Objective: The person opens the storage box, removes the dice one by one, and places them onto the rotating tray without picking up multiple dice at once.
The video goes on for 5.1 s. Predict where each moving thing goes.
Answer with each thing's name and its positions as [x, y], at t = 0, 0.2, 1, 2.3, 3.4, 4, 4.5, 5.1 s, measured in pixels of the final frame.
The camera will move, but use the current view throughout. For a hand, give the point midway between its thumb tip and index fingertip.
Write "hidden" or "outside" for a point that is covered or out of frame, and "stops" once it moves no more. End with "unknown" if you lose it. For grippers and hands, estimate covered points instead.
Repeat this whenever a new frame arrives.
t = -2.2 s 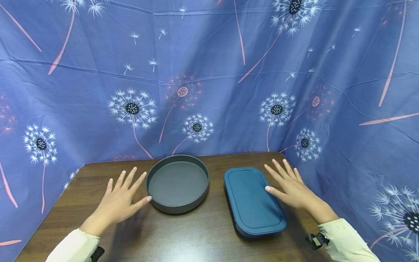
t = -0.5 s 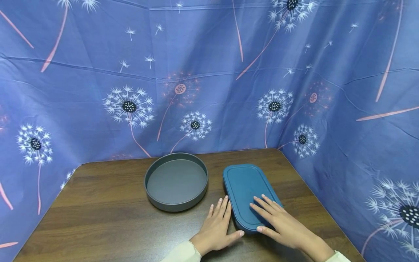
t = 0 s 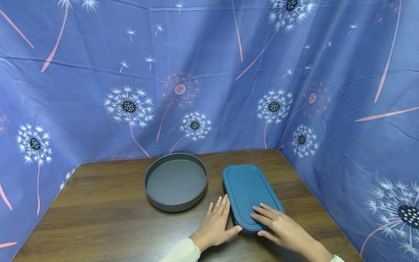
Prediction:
teal plastic box lid: [252, 197] [252, 197] [252, 197] [253, 187] [254, 179] [260, 175] [265, 163] [296, 164]
right hand: [259, 227] [259, 228] [260, 229] [263, 212] [271, 195] [276, 182] [293, 167] [332, 173]

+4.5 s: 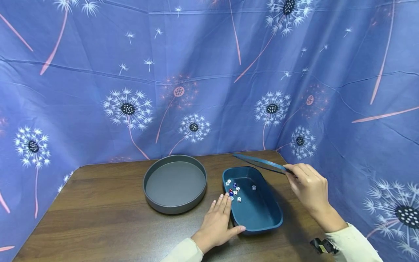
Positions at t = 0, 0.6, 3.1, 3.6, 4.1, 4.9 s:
teal plastic box lid: [263, 164] [295, 165] [289, 191] stops
right hand: [291, 168] [330, 173] unknown

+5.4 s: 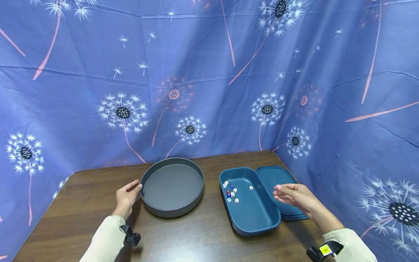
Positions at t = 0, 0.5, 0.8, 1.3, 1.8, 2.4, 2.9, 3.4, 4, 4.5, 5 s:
small white die: [237, 200] [237, 200] [237, 200] [237, 200] [237, 200] [237, 200] [237, 201] [240, 197] [219, 173] [194, 172] [182, 182]
right hand: [280, 189] [278, 188] [274, 184] [253, 180] [242, 197] [241, 204] [242, 205] [245, 200] [223, 175] [196, 174] [184, 183]

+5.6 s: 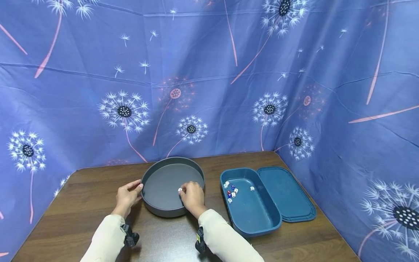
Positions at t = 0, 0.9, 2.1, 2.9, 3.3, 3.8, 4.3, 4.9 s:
small white die: [230, 200] [230, 200] [230, 200] [230, 200] [230, 200] [230, 200] [231, 195] [226, 179]
right hand: [183, 192] [182, 190] [233, 185] [235, 203] [235, 204] [235, 204] [236, 199] [230, 181]

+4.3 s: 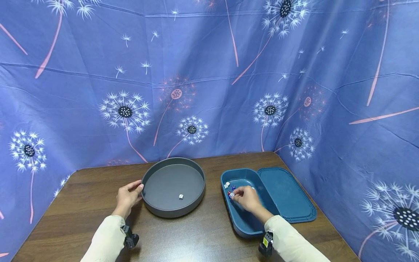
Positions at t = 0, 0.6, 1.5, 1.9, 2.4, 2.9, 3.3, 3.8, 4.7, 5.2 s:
small white die: [232, 196] [226, 179] [192, 180] [187, 183] [185, 187] [184, 189] [186, 190] stops
right hand: [237, 199] [230, 182] [195, 181] [190, 184] [188, 190] [188, 192] [188, 189] [198, 175] [234, 184] [240, 195]

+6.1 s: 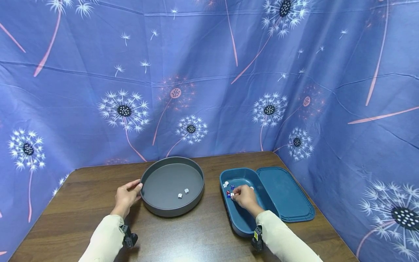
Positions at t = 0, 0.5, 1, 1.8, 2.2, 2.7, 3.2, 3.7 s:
small white die: [232, 195] [233, 195] [232, 186] [192, 182] [180, 188] [176, 192] [175, 197] [176, 202]
right hand: [237, 198] [238, 198] [236, 189] [195, 184] [183, 190] [179, 195] stops

